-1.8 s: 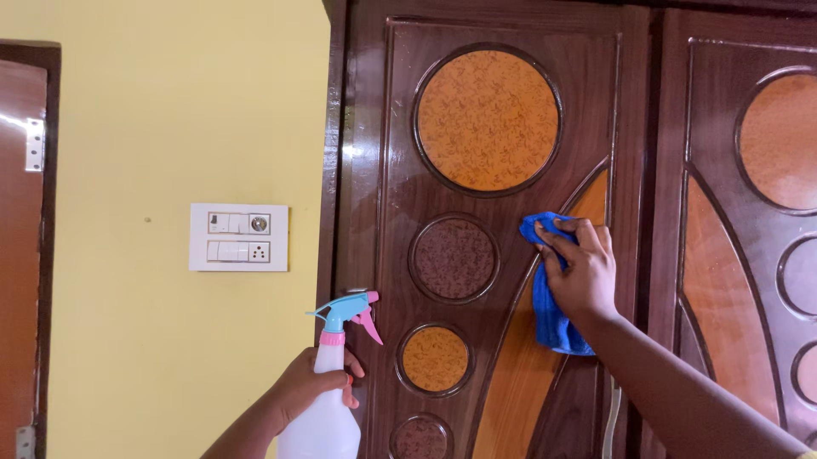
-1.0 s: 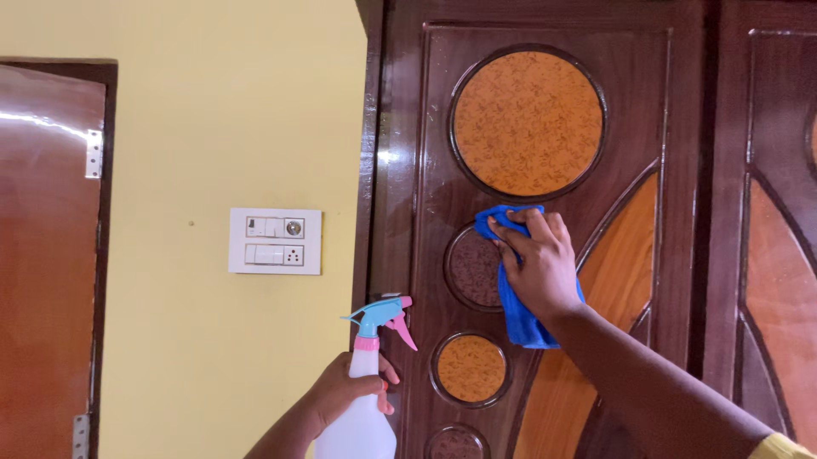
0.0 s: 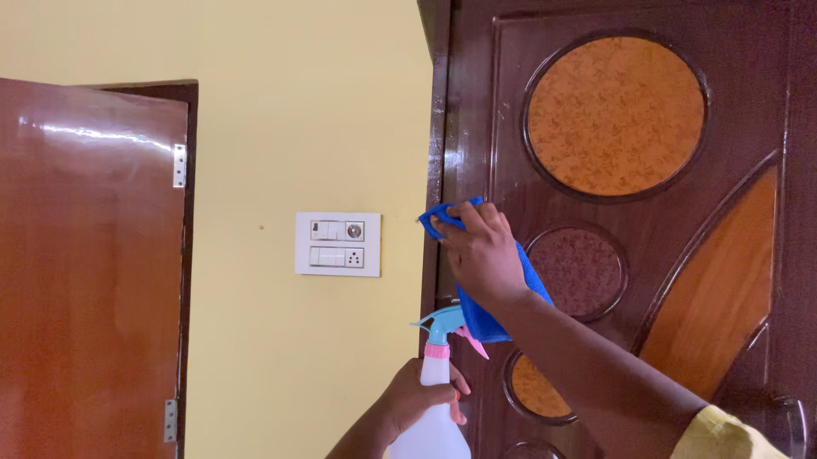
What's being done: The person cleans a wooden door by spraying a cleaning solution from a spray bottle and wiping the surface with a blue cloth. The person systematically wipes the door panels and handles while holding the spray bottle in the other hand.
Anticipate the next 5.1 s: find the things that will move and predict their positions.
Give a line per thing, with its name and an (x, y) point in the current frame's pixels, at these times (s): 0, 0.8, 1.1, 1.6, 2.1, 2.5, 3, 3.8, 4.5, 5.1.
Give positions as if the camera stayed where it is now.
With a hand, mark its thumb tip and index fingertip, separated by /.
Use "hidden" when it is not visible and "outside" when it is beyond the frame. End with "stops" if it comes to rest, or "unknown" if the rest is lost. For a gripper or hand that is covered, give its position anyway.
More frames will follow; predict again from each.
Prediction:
white spray bottle with blue and pink trigger: (431, 418) (441, 457) outside outside (481, 453) outside outside outside stops
blue cloth: (479, 272) (526, 302) (558, 302) (573, 309) (481, 267) (482, 303) (528, 304) (630, 314) (710, 318) (735, 339)
left hand: (449, 399)/(461, 393) (466, 428)/(464, 427) (486, 434)/(482, 436) (501, 446)/(501, 451) (500, 447)/(499, 451) (501, 451)/(498, 452) (501, 446)/(498, 448) (497, 443)/(496, 448) stops
right hand: (447, 243)/(434, 221) (493, 290)/(466, 274) (541, 289)/(509, 263) (542, 292)/(523, 268) (447, 249)/(433, 226) (460, 303)/(424, 286) (508, 294)/(477, 273) (604, 300)/(589, 273) (705, 295)/(687, 259) (733, 309)/(702, 278)

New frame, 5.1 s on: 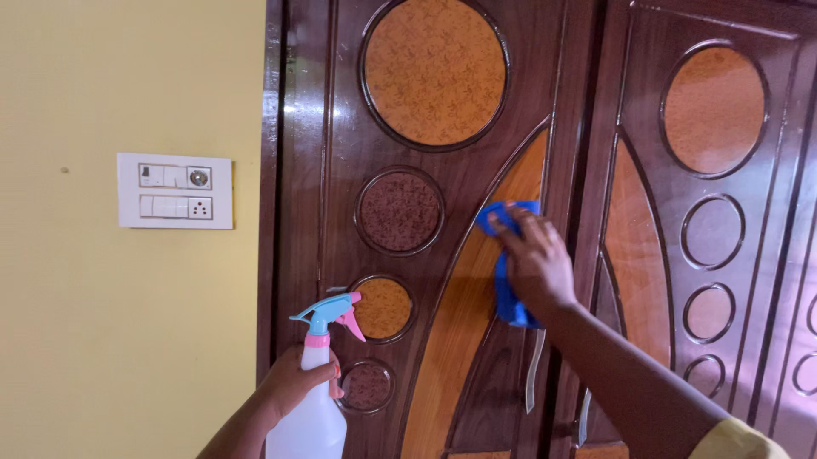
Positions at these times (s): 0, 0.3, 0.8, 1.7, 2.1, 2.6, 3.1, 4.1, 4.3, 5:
blue cloth: (511, 263) (521, 264) (550, 247) (565, 317) (574, 325) (519, 254) (496, 312) (448, 294) (419, 321) (470, 277)
right hand: (512, 241)/(494, 218) (531, 239)/(524, 214) (549, 220)/(533, 196) (562, 304)/(538, 280) (566, 303)/(541, 282) (516, 218)/(506, 195) (502, 291)/(493, 265) (458, 273)/(445, 240) (423, 307)/(404, 278) (480, 251)/(468, 225)

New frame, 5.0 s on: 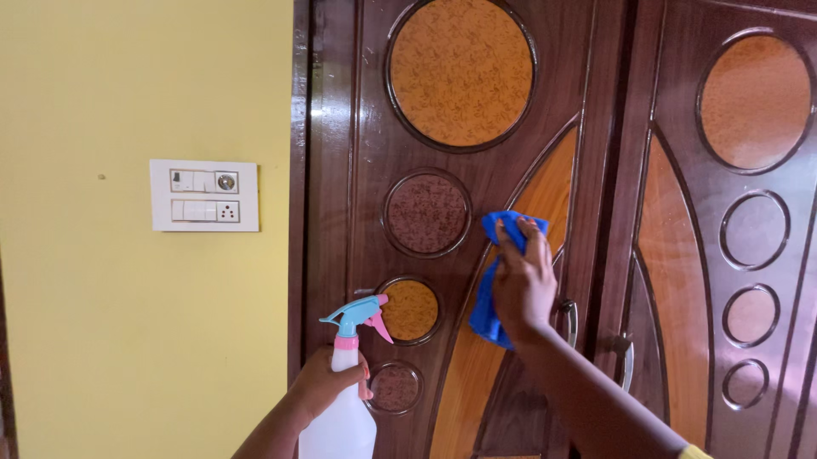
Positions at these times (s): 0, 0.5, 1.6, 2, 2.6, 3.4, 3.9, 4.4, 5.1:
white spray bottle with blue and pink trigger: (341, 407) (341, 402) (274, 179) (274, 180) (280, 184) (280, 184) (277, 185) (272, 187) (270, 206)
blue cloth: (499, 278) (464, 325) (455, 326) (457, 308) (327, 267) (386, 282) (311, 343) (444, 309) (410, 336)
left hand: (363, 371)/(363, 375) (366, 368)/(365, 374) (307, 153)/(308, 161) (307, 151)/(315, 163) (309, 153)/(316, 165) (309, 155)/(315, 165) (310, 154)/(313, 165) (305, 155)/(309, 165) (302, 174)/(302, 182)
right hand: (508, 252)/(496, 225) (456, 318)/(432, 292) (456, 319)/(432, 294) (466, 284)/(458, 257) (339, 249)/(320, 216) (397, 270)/(376, 239) (312, 343)/(282, 316) (457, 298)/(439, 268) (418, 328)/(391, 303)

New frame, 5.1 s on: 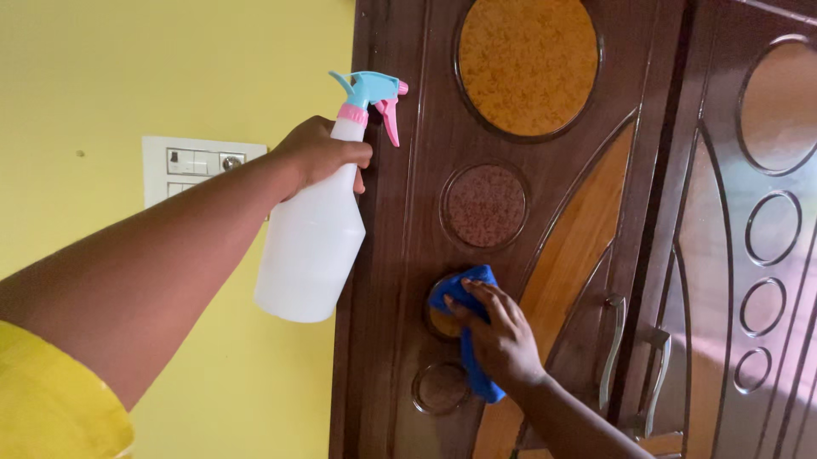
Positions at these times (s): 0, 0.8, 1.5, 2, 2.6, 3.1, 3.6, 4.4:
white spray bottle with blue and pink trigger: (327, 194) (477, 274) (576, 284) (357, 430) (290, 440) outside outside outside
blue cloth: (471, 331) (533, 324) (521, 367) (540, 340) (528, 337) (494, 335) (417, 362) (382, 350)
left hand: (365, 159)/(360, 168) (493, 213)/(475, 217) (601, 267)/(582, 254) (372, 394)/(364, 387) (299, 412)/(294, 398) (267, 451)/(263, 438) (265, 450)/(262, 433) (238, 456)/(226, 447)
right hand: (476, 323)/(451, 298) (521, 320)/(522, 288) (520, 333)/(526, 305) (542, 332)/(525, 297) (512, 328)/(525, 298) (492, 324)/(496, 293) (417, 367)/(387, 336) (365, 360)/(339, 320)

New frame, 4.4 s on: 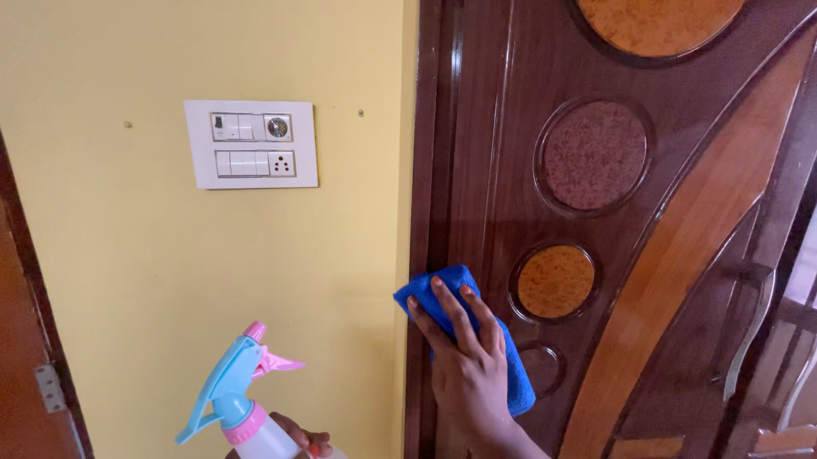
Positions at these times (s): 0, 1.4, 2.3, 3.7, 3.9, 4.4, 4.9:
white spray bottle with blue and pink trigger: (271, 448) (262, 435) (367, 292) (520, 161) (514, 158) (508, 155) (504, 156)
blue cloth: (465, 334) (555, 351) (598, 379) (570, 371) (595, 369) (666, 388) (704, 312)
left hand: (311, 431)/(299, 422) (317, 418)/(308, 407) (394, 257)/(387, 246) (561, 127)/(558, 126) (556, 129)/(554, 129) (551, 120)/(543, 120) (543, 118)/(536, 119)
right hand: (444, 344)/(414, 301) (568, 361)/(546, 313) (606, 381)/(596, 329) (581, 353)/(581, 318) (610, 362)/(593, 324) (679, 382)/(670, 337) (709, 288)/(710, 251)

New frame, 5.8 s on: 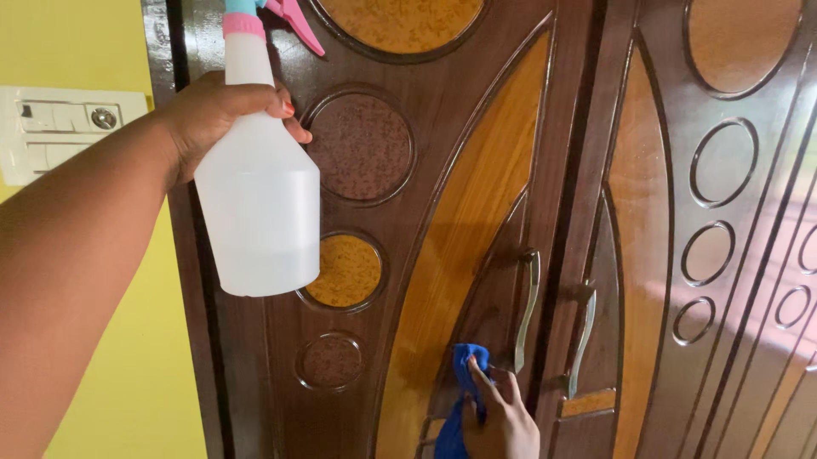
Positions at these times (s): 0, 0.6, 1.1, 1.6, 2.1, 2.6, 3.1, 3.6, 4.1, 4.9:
white spray bottle with blue and pink trigger: (254, 144) (254, 149) (255, 150) (252, 152) (255, 155) (269, 179) (248, 232) stops
blue cloth: (462, 403) (527, 344) (559, 404) (546, 319) (539, 396) (516, 428) (483, 378) (461, 372) (384, 383) (267, 411)
left hand: (283, 109)/(289, 110) (284, 112)/(291, 113) (284, 113)/(288, 112) (282, 115)/(287, 114) (281, 120)/(290, 118) (302, 146)/(305, 143) (284, 203)/(286, 200) (287, 210)/(289, 209) stops
right hand: (472, 399)/(471, 352) (532, 325)/(530, 289) (559, 376)/(551, 345) (553, 301)/(538, 272) (542, 374)/(525, 345) (521, 391)/(519, 360) (485, 349)/(481, 320) (440, 372)/(463, 341) (369, 390)/(357, 354) (246, 432)/(202, 398)

